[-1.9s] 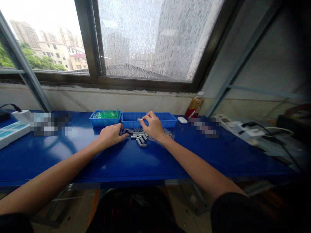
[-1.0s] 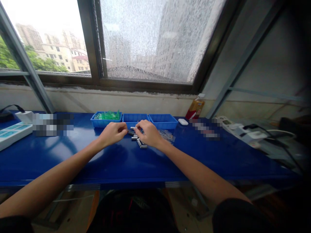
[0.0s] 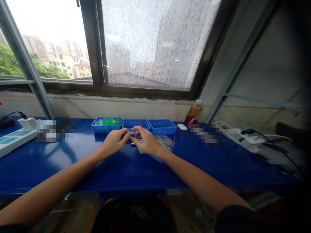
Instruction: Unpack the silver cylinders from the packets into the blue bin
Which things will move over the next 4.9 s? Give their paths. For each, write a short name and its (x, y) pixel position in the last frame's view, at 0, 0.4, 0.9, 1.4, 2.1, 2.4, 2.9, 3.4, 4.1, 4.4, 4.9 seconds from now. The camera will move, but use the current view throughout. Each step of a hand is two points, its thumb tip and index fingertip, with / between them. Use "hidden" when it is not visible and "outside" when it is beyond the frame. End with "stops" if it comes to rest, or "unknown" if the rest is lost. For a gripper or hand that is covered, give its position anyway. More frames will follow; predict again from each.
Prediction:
silver cylinder: (133, 133) (142, 127) hidden hidden hidden hidden hidden hidden hidden hidden hidden
silver cylinder: hidden hidden (131, 138) (132, 138) (133, 134) (134, 134) (145, 127) hidden hidden hidden hidden
silver cylinder: hidden hidden hidden hidden hidden hidden hidden (132, 137) (133, 133) (139, 127) (145, 127)
left hand: (131, 133)/(130, 138) (129, 141)/(133, 136) (123, 140)/(131, 135) (125, 139)/(124, 140) (132, 136)/(131, 134) (131, 134)/(131, 138) (130, 141)/(128, 143) (132, 138)/(130, 140) (130, 132)/(131, 133) (136, 139)/(135, 134) (146, 155)/(152, 147)
right hand: (132, 138)/(131, 132) (143, 126)/(144, 127) (138, 131)/(140, 131) (135, 140)/(135, 138) (135, 133)/(136, 138) (134, 134)/(135, 135) (145, 127)/(146, 127) (133, 140)/(133, 140) (131, 137)/(132, 136) (140, 129)/(140, 130) (146, 127)/(146, 127)

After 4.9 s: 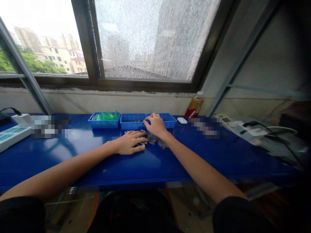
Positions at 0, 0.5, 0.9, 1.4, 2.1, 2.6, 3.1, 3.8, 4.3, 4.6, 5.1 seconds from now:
silver cylinder: hidden hidden hidden hidden (132, 128) (145, 121) hidden hidden hidden hidden hidden
silver cylinder: hidden hidden hidden hidden hidden hidden (132, 129) (134, 124) (134, 124) (144, 120) hidden
left hand: (144, 149)/(150, 141) (122, 132)/(130, 132) (126, 134)/(133, 133) (127, 135)/(134, 133) (131, 126)/(129, 132) (129, 139)/(129, 137) (129, 129)/(129, 131) (131, 129)/(133, 125) (132, 130)/(132, 131) (135, 139)/(136, 141) (134, 141)/(134, 142)
right hand: (144, 121)/(145, 121) (143, 130)/(140, 130) (141, 134)/(137, 137) (145, 133)/(141, 131) (134, 131)/(134, 130) (146, 121)/(147, 121) (137, 128)/(136, 124) (135, 124)/(136, 130) (136, 124)/(137, 126) (145, 120)/(147, 121) (146, 140)/(139, 136)

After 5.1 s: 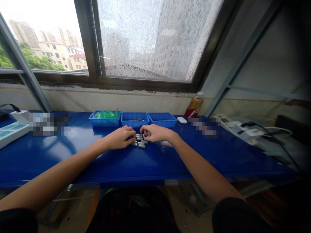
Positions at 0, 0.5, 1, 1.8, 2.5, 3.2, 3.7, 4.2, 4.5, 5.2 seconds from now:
silver cylinder: hidden hidden (135, 126) (138, 120) hidden hidden hidden hidden hidden hidden
silver cylinder: hidden hidden hidden hidden (134, 132) (135, 125) (134, 126) (135, 125) (135, 124) (136, 122)
left hand: (136, 139)/(135, 140) (134, 133)/(135, 131) (134, 125)/(133, 127) (134, 130)/(134, 130) (132, 132)/(131, 133) (132, 126)/(133, 124) (134, 129)/(135, 125) (133, 125)/(129, 134) (134, 126)/(135, 123) (134, 123)/(134, 123)
right hand: (147, 138)/(141, 134) (146, 131)/(141, 128) (136, 130)/(137, 124) (140, 121)/(141, 123) (136, 130)/(137, 126) (135, 128)/(135, 127) (138, 126)/(137, 127) (136, 128)/(136, 128) (137, 126)/(137, 126) (137, 125)/(138, 127)

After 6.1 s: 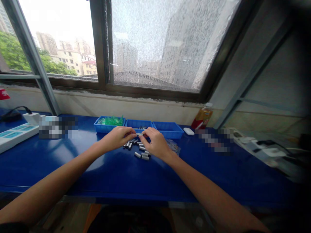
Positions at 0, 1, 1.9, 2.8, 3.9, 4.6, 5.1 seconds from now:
silver cylinder: (138, 135) (138, 135) (150, 127) hidden hidden hidden hidden
silver cylinder: hidden hidden (128, 142) (138, 136) (146, 128) hidden hidden
silver cylinder: hidden hidden hidden hidden (135, 140) (140, 134) (144, 129)
left hand: (135, 136)/(135, 137) (136, 136)/(137, 135) (125, 144)/(124, 144) (136, 137)/(136, 139) (133, 139)/(134, 141) (137, 136)/(138, 132) (134, 140)/(138, 137)
right hand: (140, 136)/(142, 138) (139, 137)/(140, 139) (151, 127)/(152, 128) (139, 137)/(139, 140) (145, 134)/(146, 129) (141, 135)/(142, 140) (146, 130)/(148, 132)

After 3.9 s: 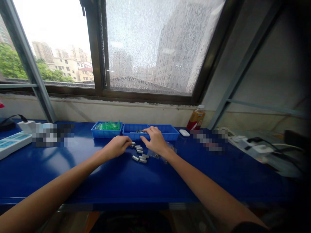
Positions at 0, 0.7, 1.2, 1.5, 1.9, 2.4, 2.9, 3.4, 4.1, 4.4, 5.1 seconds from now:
silver cylinder: (133, 143) (137, 137) (141, 132) (146, 133) hidden hidden hidden hidden hidden hidden hidden
silver cylinder: hidden hidden hidden hidden (129, 142) (135, 138) (143, 130) hidden hidden hidden hidden
silver cylinder: hidden hidden hidden hidden hidden hidden hidden (131, 141) (134, 137) (136, 136) (142, 132)
left hand: (130, 142)/(131, 145) (134, 139)/(135, 136) (132, 143)/(135, 141) (127, 145)/(127, 143) (125, 142)/(127, 142) (134, 138)/(134, 138) (131, 144)/(134, 140) (129, 141)/(129, 140) (132, 135)/(131, 142) (135, 139)/(135, 136) (131, 145)/(130, 145)
right hand: (142, 137)/(142, 133) (138, 138)/(139, 143) (142, 133)/(144, 135) (145, 133)/(148, 132) (134, 145)/(134, 138) (135, 139)/(136, 142) (143, 130)/(145, 132) (136, 142)/(136, 137) (134, 142)/(135, 137) (137, 137)/(137, 141) (143, 134)/(144, 132)

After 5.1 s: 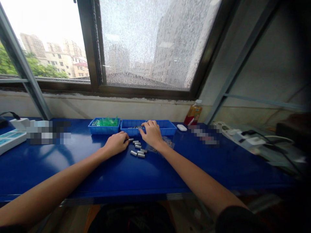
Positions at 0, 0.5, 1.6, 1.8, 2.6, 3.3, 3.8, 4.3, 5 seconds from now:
silver cylinder: (131, 139) (133, 132) hidden hidden hidden hidden hidden hidden hidden
silver cylinder: hidden hidden (134, 137) (134, 137) (136, 134) (144, 127) hidden hidden hidden
silver cylinder: hidden hidden hidden hidden hidden (137, 144) (134, 137) (133, 135) (133, 132)
left hand: (129, 140)/(128, 141) (131, 134)/(132, 132) (132, 138)/(131, 140) (132, 137)/(131, 139) (134, 134)/(136, 135) (136, 147)/(140, 144) (132, 136)/(130, 140) (133, 137)/(134, 134) (132, 133)/(133, 133)
right hand: (141, 129)/(142, 127) (134, 134)/(135, 135) (137, 134)/(138, 129) (134, 139)/(135, 138) (136, 132)/(137, 139) (143, 128)/(145, 129) (135, 140)/(136, 134) (136, 132)/(137, 139) (134, 134)/(135, 135)

